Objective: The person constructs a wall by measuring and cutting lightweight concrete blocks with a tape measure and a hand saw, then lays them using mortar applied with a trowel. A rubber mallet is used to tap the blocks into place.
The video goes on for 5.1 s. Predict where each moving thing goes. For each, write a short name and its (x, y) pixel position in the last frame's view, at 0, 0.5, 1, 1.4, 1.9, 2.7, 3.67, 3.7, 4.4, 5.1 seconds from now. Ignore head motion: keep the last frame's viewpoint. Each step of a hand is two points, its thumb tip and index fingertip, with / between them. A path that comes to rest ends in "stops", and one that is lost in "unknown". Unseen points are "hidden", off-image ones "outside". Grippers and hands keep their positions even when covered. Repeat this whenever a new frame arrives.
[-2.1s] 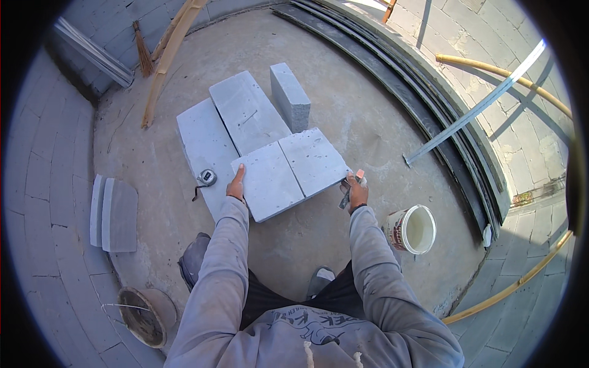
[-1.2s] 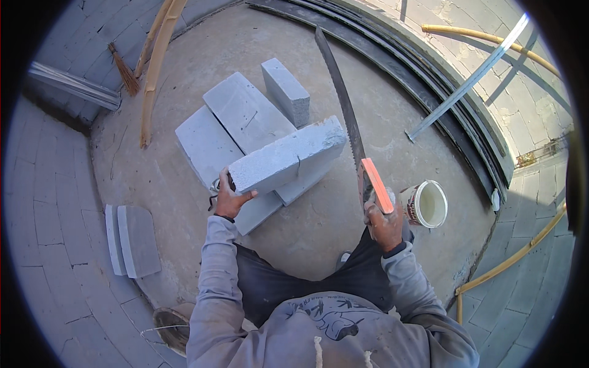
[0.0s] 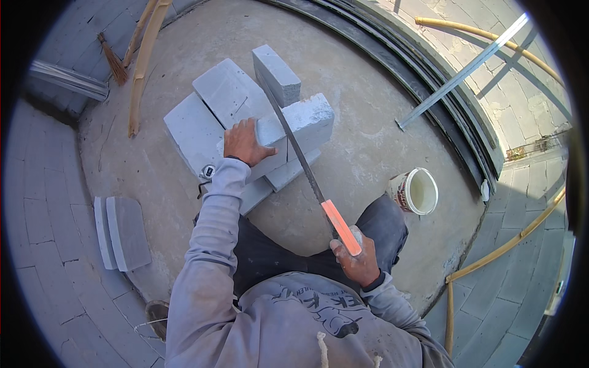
hand saw with orange handle: (307, 170) (289, 135) (293, 131) (297, 130) (292, 125) (306, 141) (296, 135) (295, 135) (346, 117) (359, 146)
left hand: (274, 151)/(254, 121) (276, 156)/(258, 127) (276, 153)/(258, 125) (277, 153)/(260, 126) (279, 153)/(262, 125) (283, 152)/(263, 124) (281, 152)/(263, 125) (279, 153)/(261, 127) (280, 147)/(259, 119) (302, 127)/(285, 85)
right hand: (334, 249)/(340, 244) (305, 200)/(315, 194) (318, 200)/(327, 200) (324, 200)/(327, 197) (320, 190)/(324, 184) (337, 207)/(341, 204) (330, 194)/(332, 190) (326, 195)/(330, 190) (389, 194)/(394, 185) (359, 196)/(365, 185)

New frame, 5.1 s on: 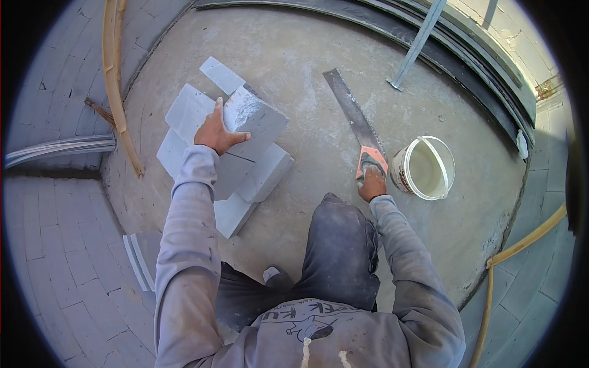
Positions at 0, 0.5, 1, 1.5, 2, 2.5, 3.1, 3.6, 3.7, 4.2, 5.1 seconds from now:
grey lightweight concrete block: (247, 138) (298, 139) (339, 138) (334, 157) (325, 175) (309, 208) (314, 206) (323, 183) stops
grey concrete block offcut: hidden hidden hidden hidden hidden hidden hidden (307, 234) (306, 235) (301, 235) (303, 247)
mallet with green handle: hidden hidden hidden (438, 314) (431, 300) (418, 294) (342, 177) (356, 206) (382, 206) (389, 220) (398, 243)
left hand: (245, 138)/(216, 101) (289, 154)/(278, 95) (288, 151)/(290, 152) (287, 151)/(301, 156) (289, 191)/(290, 191) (279, 224)/(280, 225) (285, 225)/(286, 228) (287, 231)/(286, 234) (284, 232)/(284, 236) (278, 230)/(280, 234) (299, 196)/(283, 190)
right hand: (363, 185)/(368, 171) (332, 156)/(342, 94) (333, 157)/(329, 125) (308, 188)/(308, 163) (425, 288)/(430, 291) (422, 291)/(424, 293) (349, 195)/(355, 176) (359, 223)/(368, 214) (377, 225)/(385, 221) (405, 231)/(411, 233) (346, 195)/(363, 191)

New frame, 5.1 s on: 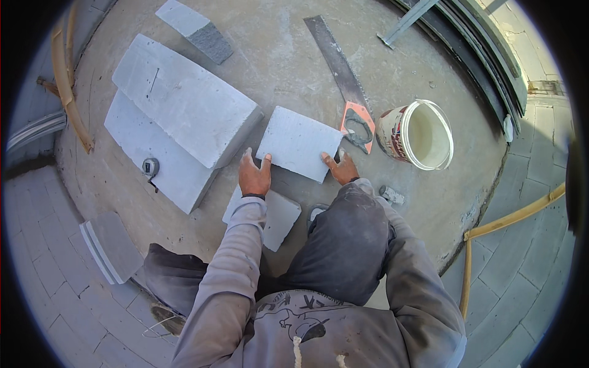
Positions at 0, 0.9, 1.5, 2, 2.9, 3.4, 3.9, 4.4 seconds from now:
grey lightweight concrete block: (299, 144) (381, 223) outside (222, 363) outside (291, 349) (287, 289) (294, 316)
left hand: (268, 157)/(248, 150) (294, 247)/(254, 161) outside/(114, 366) outside/(187, 334) outside outside/(281, 347) (288, 320)/(271, 282) (295, 339)/(281, 313)
right hand: (323, 155)/(340, 151) (370, 273)/(425, 166) outside outside outside (342, 350)/(332, 345) (325, 342)/(317, 339) (323, 342)/(322, 340)

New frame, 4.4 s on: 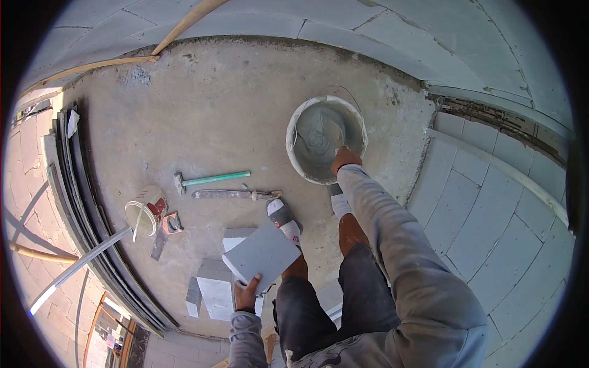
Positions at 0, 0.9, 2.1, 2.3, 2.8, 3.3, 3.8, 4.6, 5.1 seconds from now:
grey lightweight concrete block: (261, 257) (260, 253) (353, 260) (390, 259) (462, 309) (337, 358) (266, 353) outside (203, 328)
mortar trowel: (333, 143) (327, 165) (508, 264) (507, 292) (497, 342) outside outside outside outside
left hand: (258, 275)/(249, 277) (258, 272)/(246, 275) (299, 317)/(321, 277) (336, 318)/(366, 276) (398, 358)/(445, 295) outside/(370, 324) outside/(303, 331) outside/(271, 352) (196, 352)/(246, 324)
right hand: (339, 161)/(345, 154) (347, 196)/(351, 183) (469, 308)/(470, 302) (459, 343)/(460, 327) outside/(447, 352) outside/(411, 367) outside outside outside

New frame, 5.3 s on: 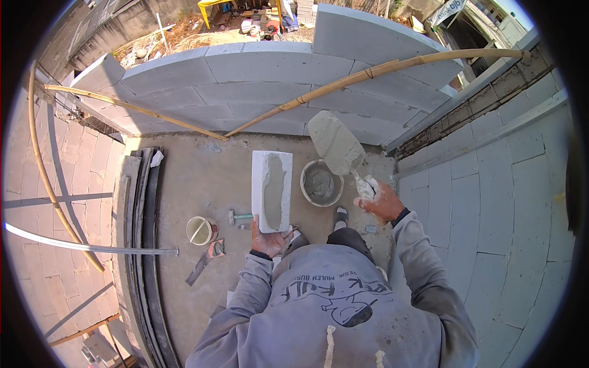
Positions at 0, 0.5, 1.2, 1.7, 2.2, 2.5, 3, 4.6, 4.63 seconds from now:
grey lightweight concrete block: (271, 190) (277, 193) (283, 177) (284, 187) (274, 192) (271, 189) (283, 193) (313, 160) (317, 150)
mortar trowel: (339, 147) (305, 144) (348, 167) (324, 156) (335, 199) (342, 193) (320, 158) (329, 192) (329, 192)
left hand: (252, 216)/(280, 210) (246, 229)/(273, 213) (250, 221)/(277, 200) (252, 231)/(278, 210) (251, 235)/(272, 213) (249, 231)/(268, 211) (252, 237)/(274, 216) (292, 173)/(288, 173) (293, 164)/(290, 164)
right hand: (357, 204)/(361, 191) (334, 192)/(340, 170) (384, 201)/(390, 183) (383, 176)/(388, 185) (391, 202)/(395, 211) (401, 195)/(404, 209) (364, 164)/(373, 176) (373, 230)/(375, 230) (380, 232)/(381, 232)

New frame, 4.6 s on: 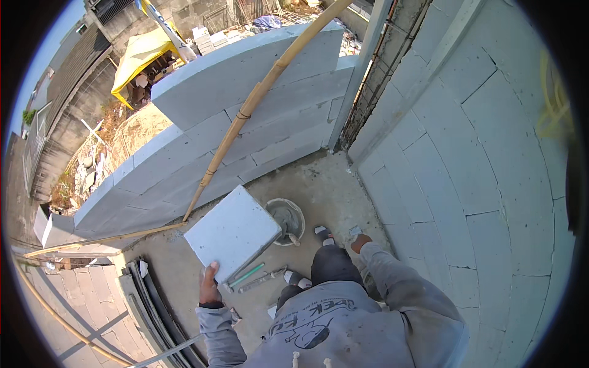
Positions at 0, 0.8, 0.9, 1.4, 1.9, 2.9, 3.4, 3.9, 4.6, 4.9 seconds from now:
grey lightweight concrete block: (232, 233) (201, 51) (212, 35) outside (349, 10) (345, 38) (348, 43) (344, 42) (350, 40) (350, 43)
left hand: (214, 265)/(218, 256) (180, 68)/(182, 76) (192, 46)/(192, 55) outside (345, 7)/outside (349, 34)/(334, 22) (352, 39)/(337, 25) (344, 38)/(329, 25) stops
right hand: (353, 246)/(356, 243) (387, 173)/(390, 172) (381, 175)/(384, 175) (360, 116)/(362, 118) (371, 134)/(371, 136) (384, 40)/(371, 47) (375, 34)/(364, 43) (370, 34)/(361, 41) (370, 48)/(369, 41) (370, 46)/(368, 45)

